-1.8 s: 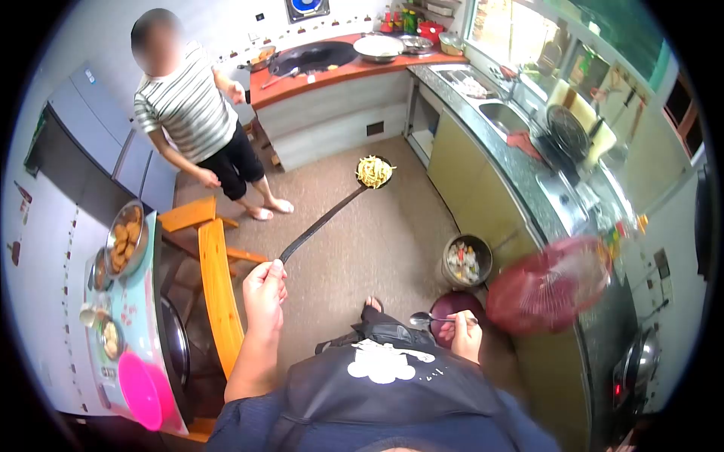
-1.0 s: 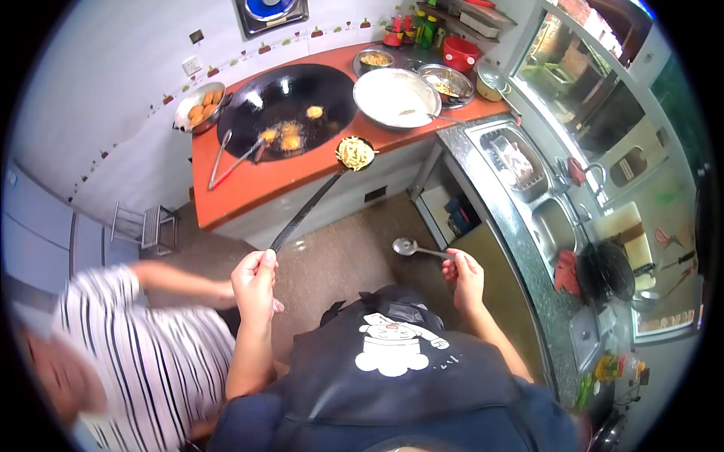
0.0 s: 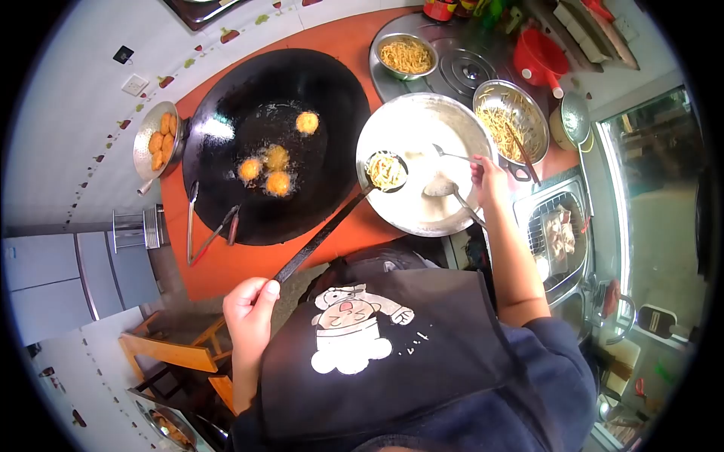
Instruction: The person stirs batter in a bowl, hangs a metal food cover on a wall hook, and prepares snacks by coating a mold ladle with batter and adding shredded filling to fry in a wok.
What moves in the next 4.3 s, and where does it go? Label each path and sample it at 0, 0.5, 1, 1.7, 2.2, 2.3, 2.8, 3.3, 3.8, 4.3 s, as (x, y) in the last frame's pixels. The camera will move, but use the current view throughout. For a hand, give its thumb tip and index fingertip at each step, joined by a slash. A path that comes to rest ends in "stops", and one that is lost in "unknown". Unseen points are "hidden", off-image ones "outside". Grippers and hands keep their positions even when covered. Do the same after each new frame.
long-handled black mold ladle: (343, 214) (350, 200) (343, 202) (346, 204) (350, 202) (353, 201) (356, 200) (359, 198) (350, 196) (348, 191)
small metal spoon: (454, 156) (434, 157) (427, 147) (430, 156) (436, 146) (434, 147) (438, 149) (444, 139) (453, 166) (435, 159)
left hand: (274, 283)/(274, 295) (284, 255)/(284, 266) (278, 257)/(279, 265) (277, 264)/(276, 273) (277, 263)/(277, 272) (278, 263)/(277, 271) (280, 260)/(279, 269) (283, 260)/(283, 270) (282, 252)/(283, 266) (282, 248)/(286, 265)
right hand: (483, 158)/(475, 157) (480, 156)/(469, 156) (461, 155)/(456, 152) (472, 153)/(464, 152) (477, 159)/(472, 155) (472, 164)/(468, 159) (475, 170)/(470, 164) (489, 157)/(482, 153) (485, 164)/(477, 165) (479, 164)/(468, 162)

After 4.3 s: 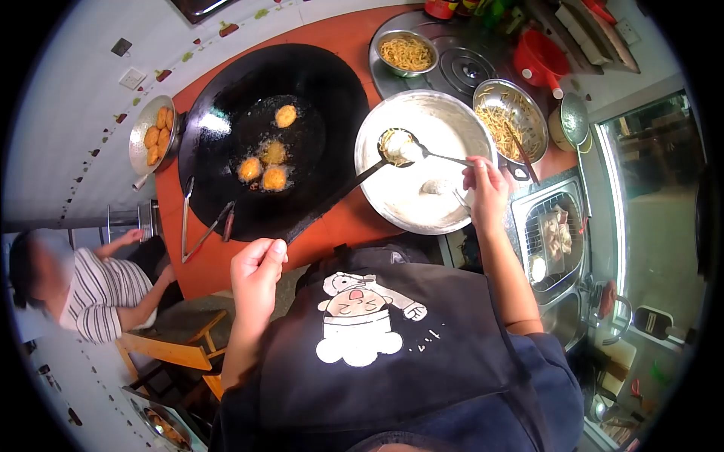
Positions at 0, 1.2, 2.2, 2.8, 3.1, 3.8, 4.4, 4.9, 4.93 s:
small metal spoon: (436, 156) (433, 161) (465, 158) (458, 161) (451, 145) (420, 145) (429, 128) (427, 125) (426, 121)
left hand: (280, 243)/(284, 261) (285, 247)/(291, 257) (283, 241)/(286, 259) (279, 246)/(283, 265) (277, 245)/(283, 264) (270, 245)/(276, 264) (263, 248)/(271, 263) (269, 246)/(276, 262) (269, 245)/(276, 261)
right hand: (480, 161)/(469, 160) (473, 175)/(466, 170) (497, 161)/(489, 160) (488, 160)/(480, 160) (492, 151)/(482, 150) (450, 157)/(445, 151) (472, 122)/(462, 124) (468, 117)/(458, 119) (470, 117)/(460, 118)

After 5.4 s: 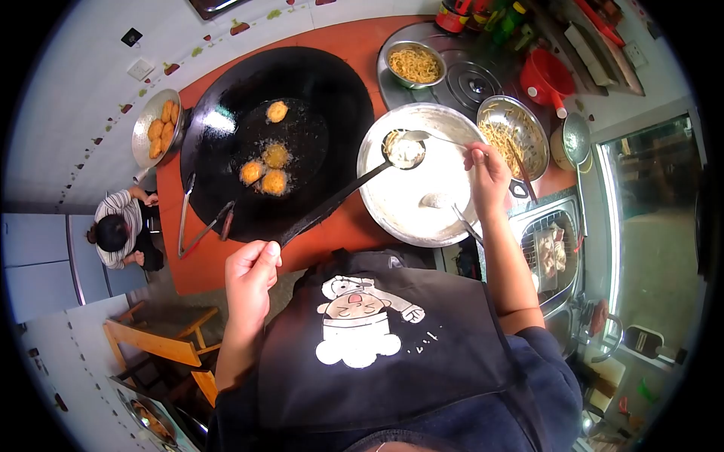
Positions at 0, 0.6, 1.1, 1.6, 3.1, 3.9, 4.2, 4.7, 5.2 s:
long-handled black mold ladle: (352, 188) (349, 190) (347, 192) (344, 194) (348, 189) (351, 200) (350, 209) stops
small metal spoon: (436, 138) (458, 173) (462, 160) (438, 147) (440, 117) (462, 164) (421, 160) (409, 155) (421, 147)
right hand: (476, 149)/(470, 146) (480, 172)/(476, 172) (498, 164)/(489, 162) (476, 140)/(470, 141) (481, 110)/(474, 112) (495, 163)/(487, 163) (455, 157)/(450, 157) (434, 156)/(433, 151) (451, 149)/(449, 145)

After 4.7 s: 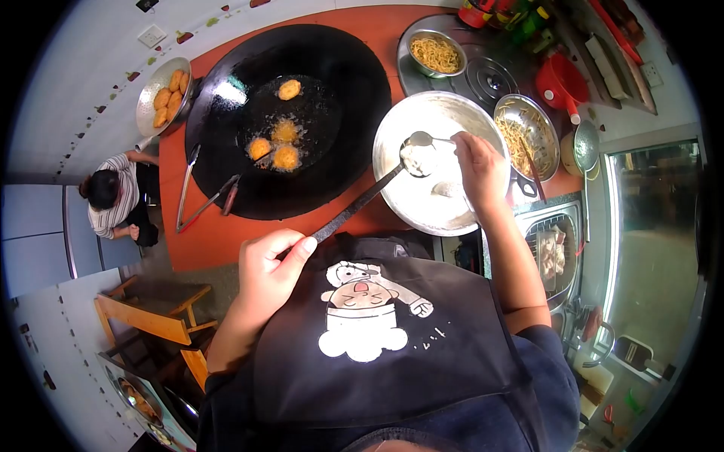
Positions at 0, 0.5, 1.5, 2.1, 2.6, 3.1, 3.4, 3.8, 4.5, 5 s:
small metal spoon: (434, 139) (447, 133) (466, 163) (479, 160) (451, 137) (444, 137) (438, 139) (448, 135) (448, 141) (464, 140)
right hand: (459, 143)/(459, 138) (476, 139)/(474, 134) (496, 161)/(491, 162) (511, 160)/(502, 160) (481, 142)/(476, 141) (469, 150)/(467, 144) (460, 154)/(457, 147) (474, 149)/(472, 144) (473, 158)/(470, 151) (490, 151)/(490, 144)

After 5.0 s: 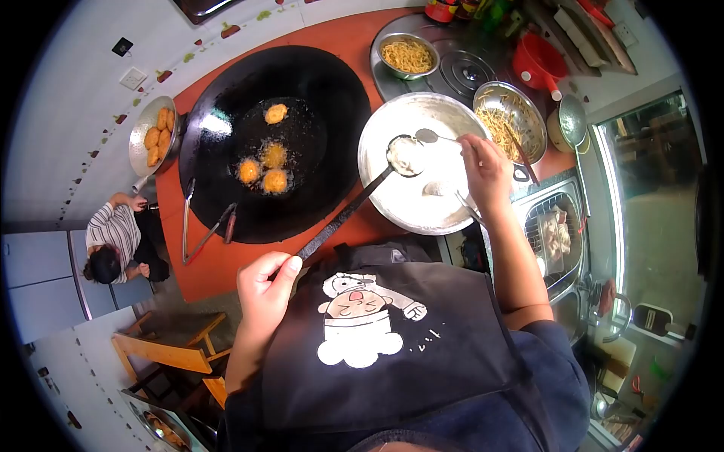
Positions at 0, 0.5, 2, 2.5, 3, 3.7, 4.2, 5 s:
long-handled black mold ladle: (360, 200) (361, 202) (360, 200) (356, 199) (356, 199) (348, 193) (344, 187) (340, 189)
small metal spoon: (439, 138) (429, 142) (447, 152) (454, 142) (434, 137) (433, 136) (441, 136) (452, 131)
left hand: (296, 260)/(295, 267) (298, 262)/(296, 269) (297, 259)/(296, 267) (291, 254)/(291, 264) (289, 259)/(288, 269) (274, 254)/(278, 269) (264, 251)/(269, 266) (266, 256)/(272, 271)
right hand: (466, 144)/(465, 137) (452, 155)/(451, 149) (463, 151)/(465, 148) (493, 138)/(484, 138) (462, 142)/(459, 136) (469, 135)/(466, 133) (481, 130)/(475, 128) (493, 120)/(485, 121)

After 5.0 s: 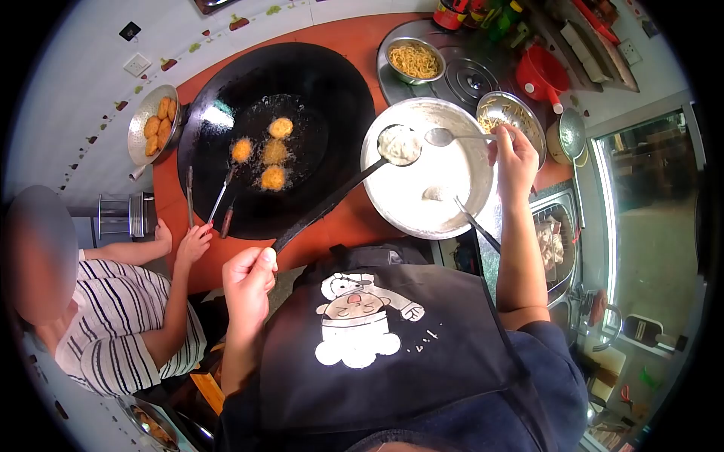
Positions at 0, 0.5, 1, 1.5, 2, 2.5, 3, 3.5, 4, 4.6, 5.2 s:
long-handled black mold ladle: (346, 188) (351, 188) (349, 188) (343, 188) (342, 185) (341, 188) (326, 191) (274, 160) (283, 148) (294, 153) (314, 150)
small metal spoon: (458, 137) (455, 141) (434, 136) (437, 134) (433, 133) (429, 134) (443, 121) (451, 153) (449, 162) (450, 171) (451, 177)
left hand: (268, 251)/(273, 267) (273, 252)/(278, 266) (273, 251)/(277, 268) (268, 253)/(271, 270) (267, 250)/(270, 266) (267, 253)/(270, 269) (256, 251)/(261, 270) (257, 203)/(264, 215) (274, 182)/(282, 191) (300, 179)/(309, 186) (345, 168)/(345, 171)
right hand: (499, 129)/(491, 129) (487, 127)/(482, 129) (454, 133)/(457, 129) (463, 129)/(465, 125) (456, 132)/(458, 125) (451, 137)/(453, 129) (485, 121)/(480, 118) (493, 152)/(484, 151) (484, 170)/(478, 168) (481, 183)/(477, 178) (482, 189)/(478, 184)

